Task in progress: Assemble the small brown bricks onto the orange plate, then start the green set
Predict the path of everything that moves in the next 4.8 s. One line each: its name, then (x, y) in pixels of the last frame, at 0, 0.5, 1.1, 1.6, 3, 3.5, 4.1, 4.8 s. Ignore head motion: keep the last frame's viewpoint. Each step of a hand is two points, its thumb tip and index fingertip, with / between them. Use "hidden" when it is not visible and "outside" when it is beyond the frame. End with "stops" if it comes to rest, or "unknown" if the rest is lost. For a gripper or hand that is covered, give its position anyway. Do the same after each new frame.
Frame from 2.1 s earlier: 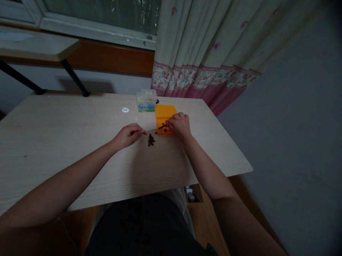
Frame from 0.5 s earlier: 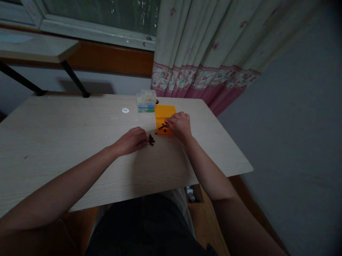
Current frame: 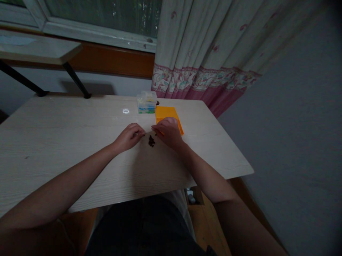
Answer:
small brown brick: (144, 135) (144, 131) (143, 130) (147, 129) (173, 123) (170, 124) hidden hidden
left hand: (144, 134)/(144, 135) (143, 130)/(142, 133) (143, 129)/(143, 133) (142, 130)/(144, 131) (144, 132)/(147, 134) (145, 134)/(147, 135) (145, 135)/(148, 135) (147, 141)/(151, 139)
right hand: (154, 130)/(153, 128) (145, 134)/(145, 131) (146, 134)/(144, 132) (150, 133)/(147, 131) (175, 120)/(173, 121) (171, 123)/(171, 124) (170, 120)/(171, 122) (170, 120)/(171, 122)

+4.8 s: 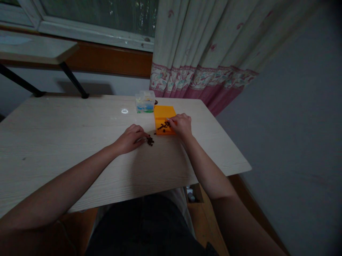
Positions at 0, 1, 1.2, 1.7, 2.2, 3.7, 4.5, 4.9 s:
small brown brick: hidden (144, 134) (144, 133) (144, 132) (141, 132) (165, 120) hidden hidden
left hand: (146, 140)/(150, 138) (143, 135)/(143, 135) (144, 134)/(143, 134) (143, 133)/(142, 131) (143, 133)/(142, 131) (146, 141)/(148, 139) (147, 140)/(146, 140) (145, 138)/(145, 138)
right hand: (169, 119)/(169, 121) (163, 121)/(163, 123) (152, 129)/(151, 128) (146, 135)/(144, 131) (145, 135)/(143, 134) (168, 119)/(166, 119) stops

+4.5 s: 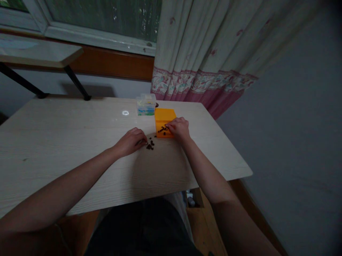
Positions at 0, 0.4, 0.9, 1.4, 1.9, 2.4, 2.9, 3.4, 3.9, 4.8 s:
small brown brick: hidden (147, 141) (145, 135) (144, 134) (146, 136) (146, 136) (152, 131) (163, 121) (168, 118) (166, 121)
left hand: (147, 143)/(147, 143) (146, 141)/(145, 140) (143, 135)/(143, 136) (143, 134)/(142, 135) (144, 136)/(143, 137) (143, 135)/(144, 138) (143, 135)/(144, 138) (144, 136)/(145, 138) (147, 145)/(149, 143) (148, 149)/(148, 146)
right hand: (167, 125)/(167, 125) (167, 124)/(167, 124) (166, 122)/(165, 123) (156, 129)/(155, 130) (148, 138)/(146, 136) (149, 138)/(146, 137) (155, 133)/(151, 131) (165, 123)/(163, 122) (169, 120)/(167, 119) (168, 121)/(167, 120)

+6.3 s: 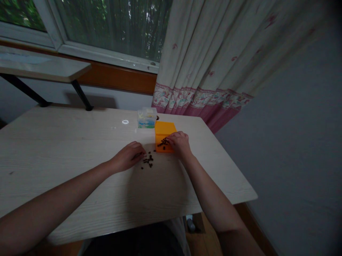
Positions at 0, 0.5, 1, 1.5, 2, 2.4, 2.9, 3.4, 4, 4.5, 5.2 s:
small brown brick: hidden hidden hidden hidden (145, 152) (146, 152) (153, 144) (164, 134) (169, 130) (171, 130) (164, 137)
left hand: (146, 155)/(145, 157) (146, 159)/(146, 158) (145, 157)/(146, 158) (146, 157)/(143, 157) (144, 151)/(142, 154) (144, 151)/(142, 155) (144, 151)/(143, 155) (146, 162)/(145, 159) (146, 160)/(144, 160) (146, 157)/(143, 157) (143, 150)/(141, 153)
right hand: (167, 139)/(166, 140) (168, 139)/(167, 139) (167, 138)/(166, 139) (167, 138)/(165, 139) (151, 152)/(149, 150) (148, 155)/(145, 153) (157, 145)/(155, 145) (167, 136)/(165, 135) (172, 132)/(169, 132) (173, 131)/(171, 132) (166, 137)/(166, 138)

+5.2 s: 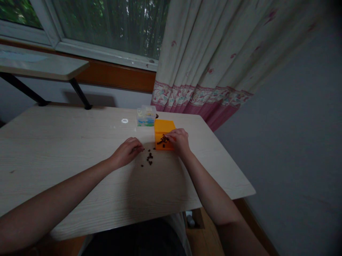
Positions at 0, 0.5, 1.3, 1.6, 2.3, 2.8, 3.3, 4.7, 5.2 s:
small brown brick: (144, 149) (144, 149) (144, 149) (143, 149) (144, 148) (149, 146) (165, 131) hidden hidden
small brown brick: (142, 166) (142, 166) (142, 166) (142, 166) (142, 166) (142, 166) (142, 166) (142, 149) (143, 148)
left hand: (143, 148)/(141, 151) (144, 148)/(141, 151) (143, 147)/(141, 151) (142, 146)/(141, 150) (143, 147)/(141, 152) (143, 149)/(143, 153) (143, 169)/(143, 164) (143, 147)/(141, 150) (142, 147)/(141, 150)
right hand: (166, 135)/(165, 136) (162, 140)/(161, 139) (162, 139)/(162, 139) (161, 138)/(161, 138) (146, 152)/(144, 149) (152, 146)/(149, 145) (168, 132)/(165, 133) (164, 135)/(164, 136) (162, 136)/(162, 136)

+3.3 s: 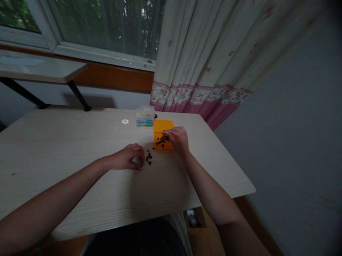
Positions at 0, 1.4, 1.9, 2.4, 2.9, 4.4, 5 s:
small brown brick: (141, 166) (141, 149) (142, 149) (141, 148) (141, 147) (146, 146) (165, 132)
left hand: (142, 169)/(142, 164) (142, 147)/(140, 150) (141, 147)/(140, 150) (141, 146)/(140, 149) (140, 145)/(140, 149) (141, 146)/(141, 150) (141, 148)/(142, 150)
right hand: (166, 132)/(164, 132) (163, 135)/(163, 136) (161, 136)/(161, 136) (164, 135)/(162, 135) (155, 142)/(154, 141) (147, 146)/(146, 146) (167, 132)/(165, 132)

